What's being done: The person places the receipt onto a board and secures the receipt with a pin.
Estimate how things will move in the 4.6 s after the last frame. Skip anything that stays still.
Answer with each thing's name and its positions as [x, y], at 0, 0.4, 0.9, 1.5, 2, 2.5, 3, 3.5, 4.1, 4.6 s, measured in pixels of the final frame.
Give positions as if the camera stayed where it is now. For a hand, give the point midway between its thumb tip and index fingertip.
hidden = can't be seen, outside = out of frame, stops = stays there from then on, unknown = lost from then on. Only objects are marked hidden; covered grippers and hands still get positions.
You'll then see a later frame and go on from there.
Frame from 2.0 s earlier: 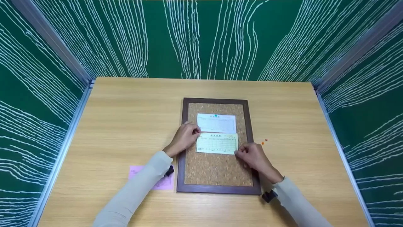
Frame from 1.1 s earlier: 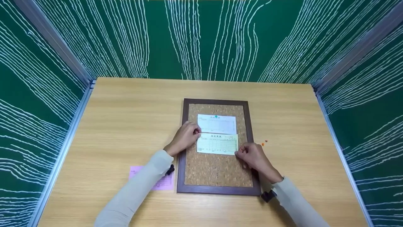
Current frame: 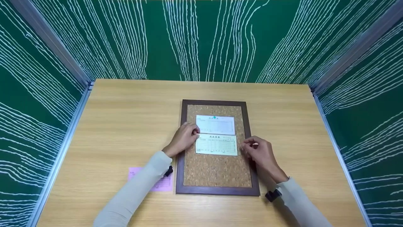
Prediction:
left hand: [206, 133] [207, 133] [207, 134] [208, 135] [208, 136] [208, 138] stops
right hand: [251, 143] [251, 142] [254, 140] [256, 139] [258, 138] [261, 137] [263, 136] [266, 136] [268, 137] [270, 137]

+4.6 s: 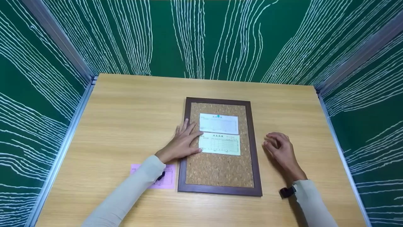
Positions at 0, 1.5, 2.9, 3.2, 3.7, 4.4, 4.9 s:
right hand: [273, 138] [278, 141] [276, 136] [274, 135] [269, 135] [264, 134] [261, 133]

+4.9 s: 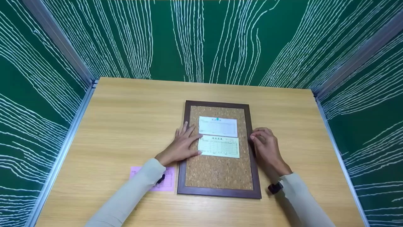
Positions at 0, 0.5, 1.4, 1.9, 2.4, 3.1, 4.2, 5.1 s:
right hand: [259, 136] [255, 136] [246, 135] [241, 135] [236, 136] [231, 136] [225, 135] [225, 135]

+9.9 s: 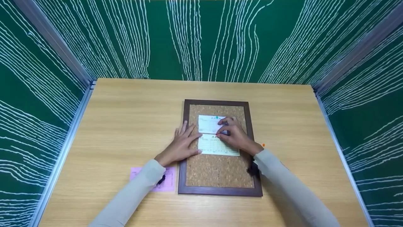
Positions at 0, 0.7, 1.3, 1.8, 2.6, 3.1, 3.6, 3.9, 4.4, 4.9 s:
right hand: [225, 134] [225, 135] [225, 135] [225, 134] [235, 126] [245, 127] [251, 130] [255, 131] stops

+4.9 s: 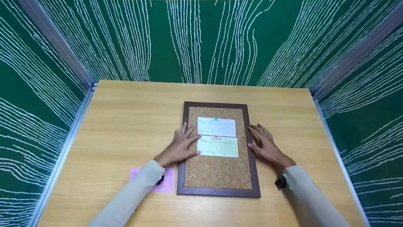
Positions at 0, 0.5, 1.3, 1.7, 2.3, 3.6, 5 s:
left hand: [209, 143] [209, 143] [209, 143] [206, 143] [200, 144] [190, 147] [182, 151]

